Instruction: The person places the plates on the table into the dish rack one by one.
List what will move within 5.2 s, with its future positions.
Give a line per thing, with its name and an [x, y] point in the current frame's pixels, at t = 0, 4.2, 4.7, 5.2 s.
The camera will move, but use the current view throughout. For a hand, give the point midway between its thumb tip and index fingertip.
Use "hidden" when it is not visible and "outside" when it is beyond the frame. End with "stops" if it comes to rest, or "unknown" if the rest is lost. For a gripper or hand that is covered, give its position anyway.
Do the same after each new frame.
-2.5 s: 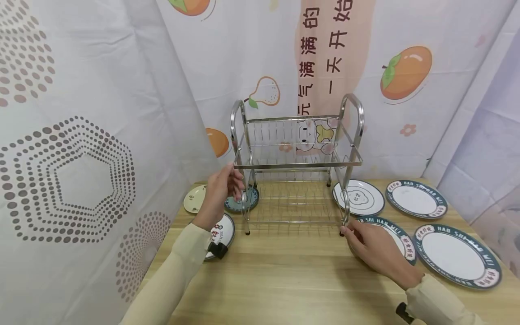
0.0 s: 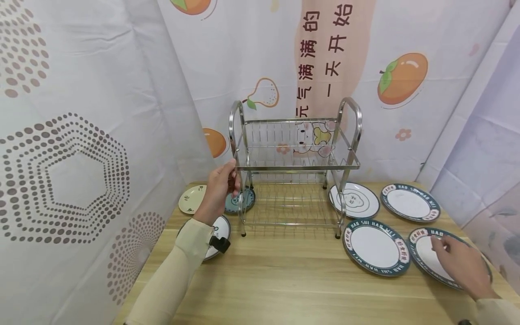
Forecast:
large white plate with teal lettered rim: [447, 258] hidden hidden [434, 218]

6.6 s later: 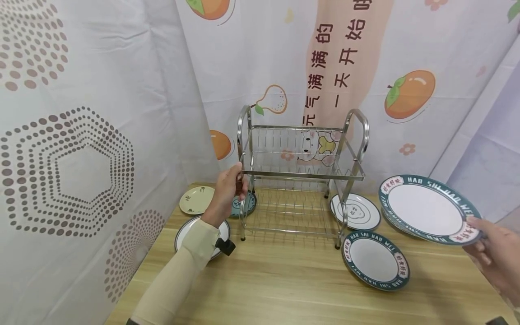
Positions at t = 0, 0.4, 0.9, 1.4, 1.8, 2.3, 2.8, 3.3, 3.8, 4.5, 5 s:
large white plate with teal lettered rim: [429, 209] [425, 197] [418, 187] [411, 176] [405, 171] [398, 165] [387, 158] [382, 149] [378, 141] [368, 132] [361, 133]
right hand: [470, 223] [466, 208] unknown

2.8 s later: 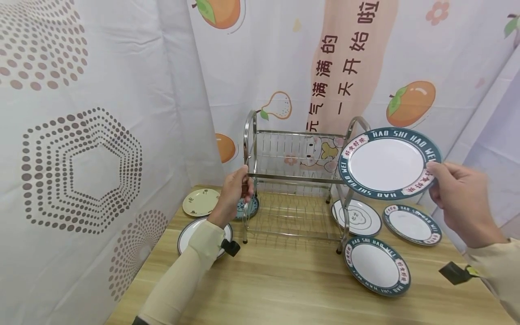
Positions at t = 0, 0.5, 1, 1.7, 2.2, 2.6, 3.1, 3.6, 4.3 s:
large white plate with teal lettered rim: [389, 163] [384, 154] [380, 146] [372, 138] [364, 138] [357, 141] [350, 146] stops
right hand: [428, 172] [422, 165] [418, 159] [406, 150] [392, 148] [381, 149] [369, 151] [366, 154] [367, 157]

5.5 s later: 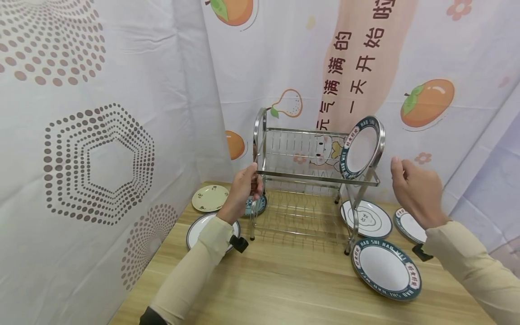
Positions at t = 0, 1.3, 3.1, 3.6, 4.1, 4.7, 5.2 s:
right hand: [401, 172] [416, 208] [425, 265] [425, 278] [417, 286] [419, 289] [422, 282]

